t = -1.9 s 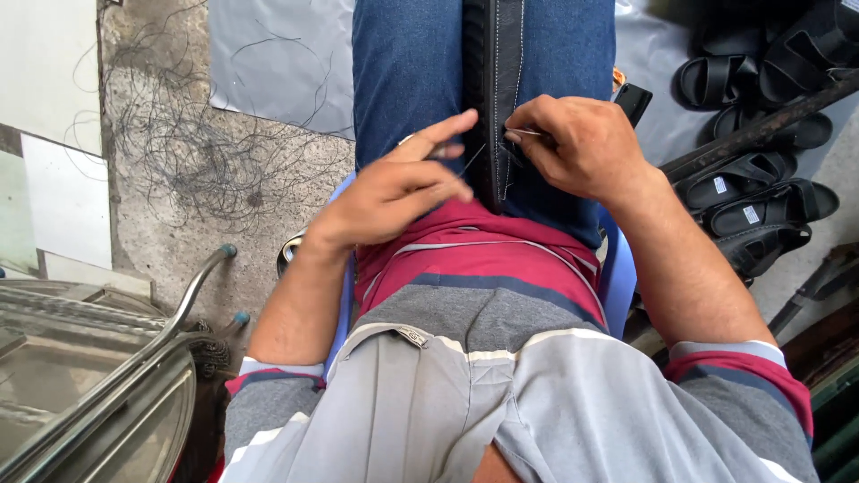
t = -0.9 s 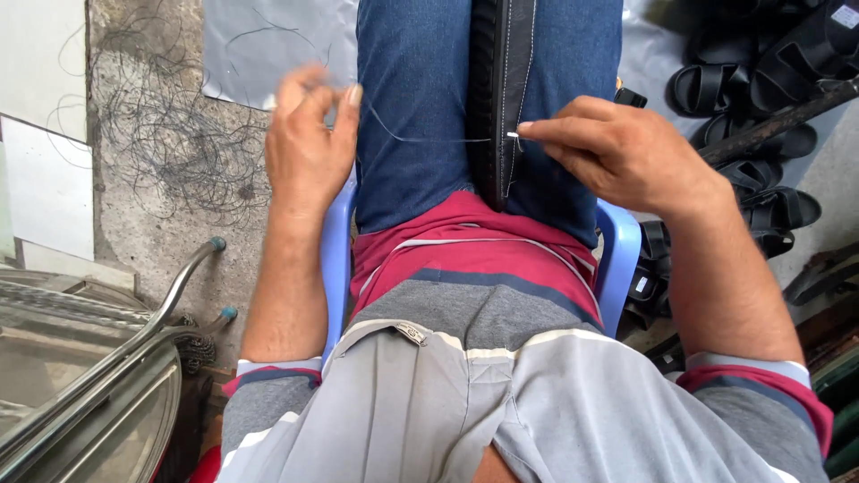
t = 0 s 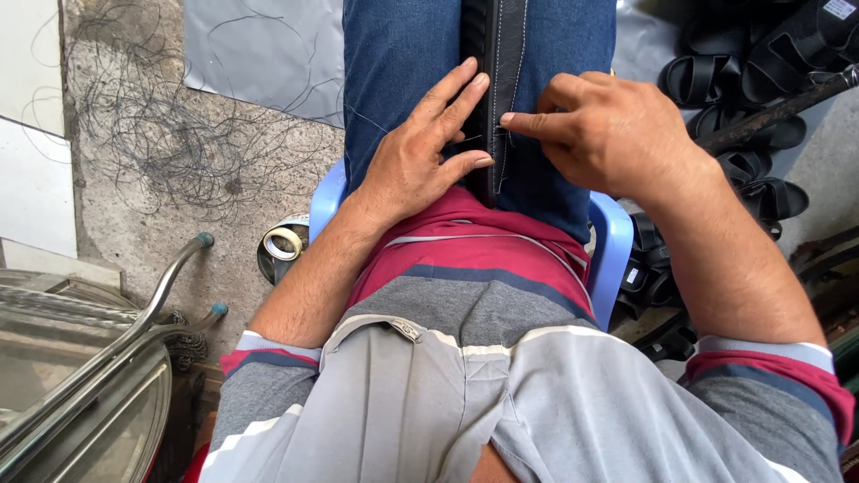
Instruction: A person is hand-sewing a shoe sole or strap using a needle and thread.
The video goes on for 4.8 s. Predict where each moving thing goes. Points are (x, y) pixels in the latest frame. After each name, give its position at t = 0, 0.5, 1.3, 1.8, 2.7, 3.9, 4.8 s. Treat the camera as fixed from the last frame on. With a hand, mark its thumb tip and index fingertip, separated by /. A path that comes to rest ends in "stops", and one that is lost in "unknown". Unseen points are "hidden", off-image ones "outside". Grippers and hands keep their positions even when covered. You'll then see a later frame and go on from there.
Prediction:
metal stitching awl needle: (506, 126) (499, 137) (494, 135) (482, 130) (566, 96) hidden (533, 119)
thin sewing thread: (470, 138) (464, 144) (468, 146) (470, 143) (530, 112) (513, 146) (505, 136)
left hand: (488, 160)/(482, 79) (489, 165)/(482, 87) (469, 159)/(469, 119) (452, 150)/(457, 144) (481, 148)/(500, 92) (481, 160)/(486, 155) (446, 181)/(475, 152)
right hand: (539, 135)/(508, 118) (533, 131)/(499, 126) (512, 138)/(506, 130) (512, 139)/(487, 118) (609, 130)/(556, 97) (738, 81)/(732, 66) (510, 114)/(518, 106)

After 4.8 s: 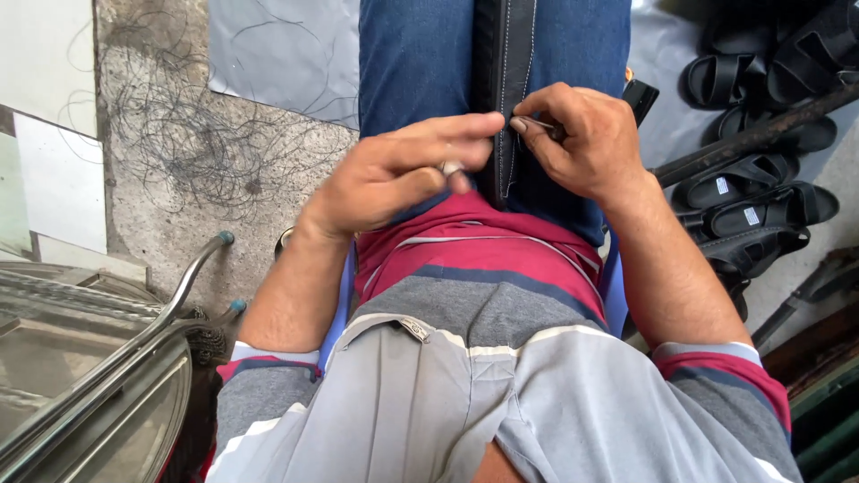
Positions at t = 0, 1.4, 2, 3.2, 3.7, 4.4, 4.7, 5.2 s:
black sandal with white stitching: (503, 91) (500, 99) (504, 98) (507, 66) (499, 84) stops
metal stitching awl needle: (540, 123) (509, 124) (513, 125) (501, 126) (498, 129) (509, 127) (572, 110) hidden
thin sewing thread: (510, 140) (464, 130) (479, 135) (492, 143) (458, 151) (519, 132) (541, 125) (514, 139)
left hand: (450, 184)/(478, 156) (449, 135)/(448, 75) (497, 156)/(486, 68) (522, 164)/(498, 74) (431, 172)/(436, 171) (462, 139)/(512, 88) (506, 163)/(507, 86) (498, 155)/(502, 144)
right hand: (517, 118)/(525, 111) (555, 129)/(515, 116) (554, 131)/(515, 116) (521, 121)/(515, 118) (528, 133)/(508, 121) (544, 150)/(515, 122) (621, 133)/(574, 97) (531, 141)/(545, 138)

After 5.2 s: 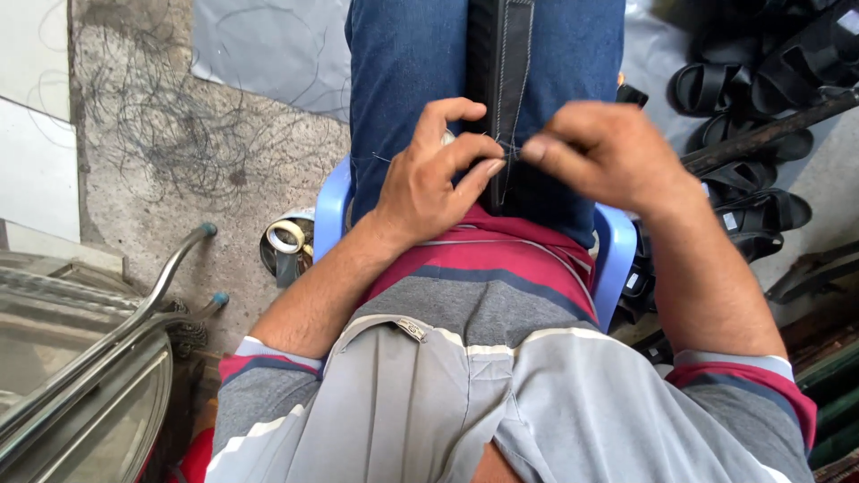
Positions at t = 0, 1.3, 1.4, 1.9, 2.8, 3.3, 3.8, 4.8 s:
metal stitching awl needle: hidden (526, 113) (528, 117) (533, 136) (511, 122) (508, 120) (503, 125) (488, 130)
thin sewing thread: (511, 148) (472, 130) (457, 125) (479, 132) (478, 130) (478, 130) (469, 135) (468, 146)
left hand: (495, 164)/(499, 153) (429, 159)/(435, 175) (379, 140)/(392, 157) (468, 139)/(476, 102) (495, 159)/(490, 71) (492, 159)/(487, 73) (493, 161)/(489, 80) (486, 162)/(477, 85)
right hand: (527, 150)/(541, 147) (513, 114)/(516, 105) (514, 114)/(515, 104) (525, 122)/(514, 118) (554, 127)/(514, 110) (552, 130)/(511, 111) (537, 136)/(507, 116) (511, 129)/(504, 124)

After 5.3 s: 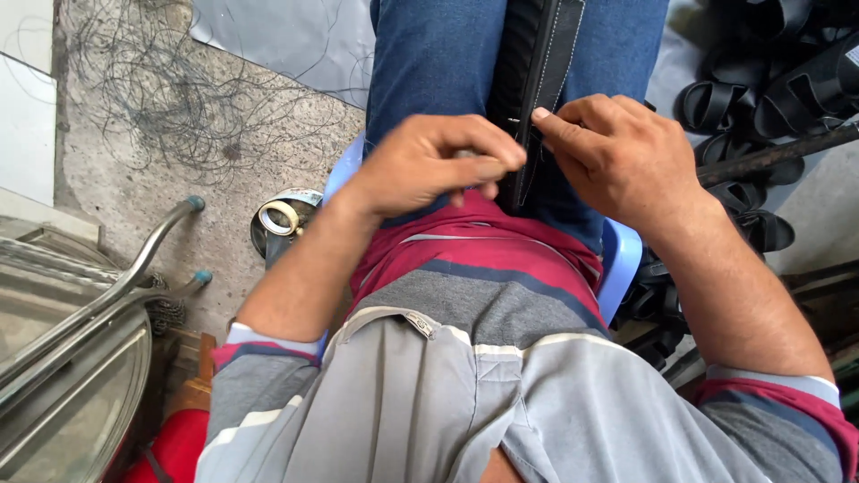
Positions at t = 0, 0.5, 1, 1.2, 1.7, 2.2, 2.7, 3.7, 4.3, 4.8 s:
metal stitching awl needle: (523, 123) (532, 120) (587, 124) (609, 147) (592, 140) (576, 133) (569, 122) (543, 111) stops
thin sewing thread: (518, 140) (547, 136) (569, 134) (571, 138) (547, 138) (549, 138) (553, 138) (507, 122) stops
left hand: (499, 164)/(507, 162) (486, 140)/(548, 82) (556, 154)/(569, 105) (556, 136)/(558, 126) (521, 164)/(524, 157) (483, 144)/(494, 107) (513, 176)/(534, 121) (487, 123)/(498, 62) (519, 142)/(530, 56) (522, 147)/(532, 63)
right hand: (551, 135)/(537, 113) (557, 145)/(537, 113) (641, 152)/(597, 113) (578, 159)/(577, 109) (609, 142)/(609, 130) (570, 126)/(575, 111) (565, 111)/(562, 97) (582, 125)/(550, 106) (588, 117)/(548, 101) (577, 129)/(547, 106)

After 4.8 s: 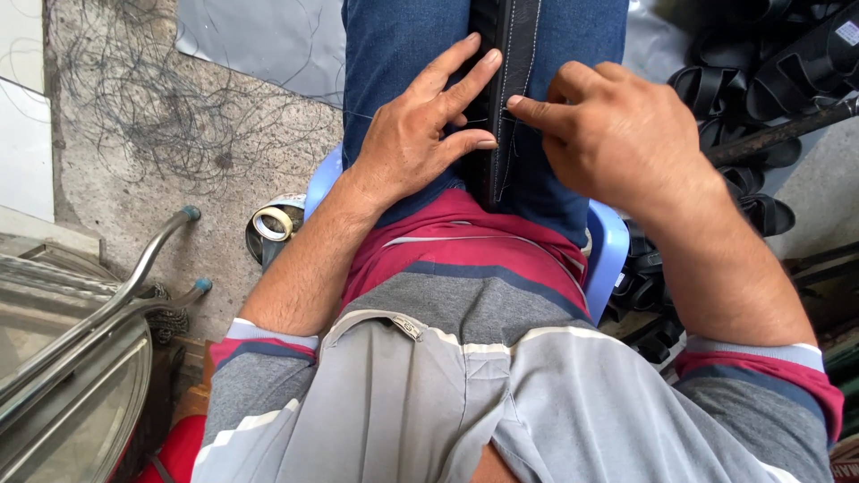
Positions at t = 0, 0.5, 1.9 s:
thin sewing thread: (476, 121) (471, 124) (364, 121)
left hand: (493, 144)/(494, 60) (488, 150)/(490, 65) (518, 160)/(501, 65)
right hand: (546, 124)/(515, 102) (531, 113)/(502, 109) (546, 120)/(512, 107)

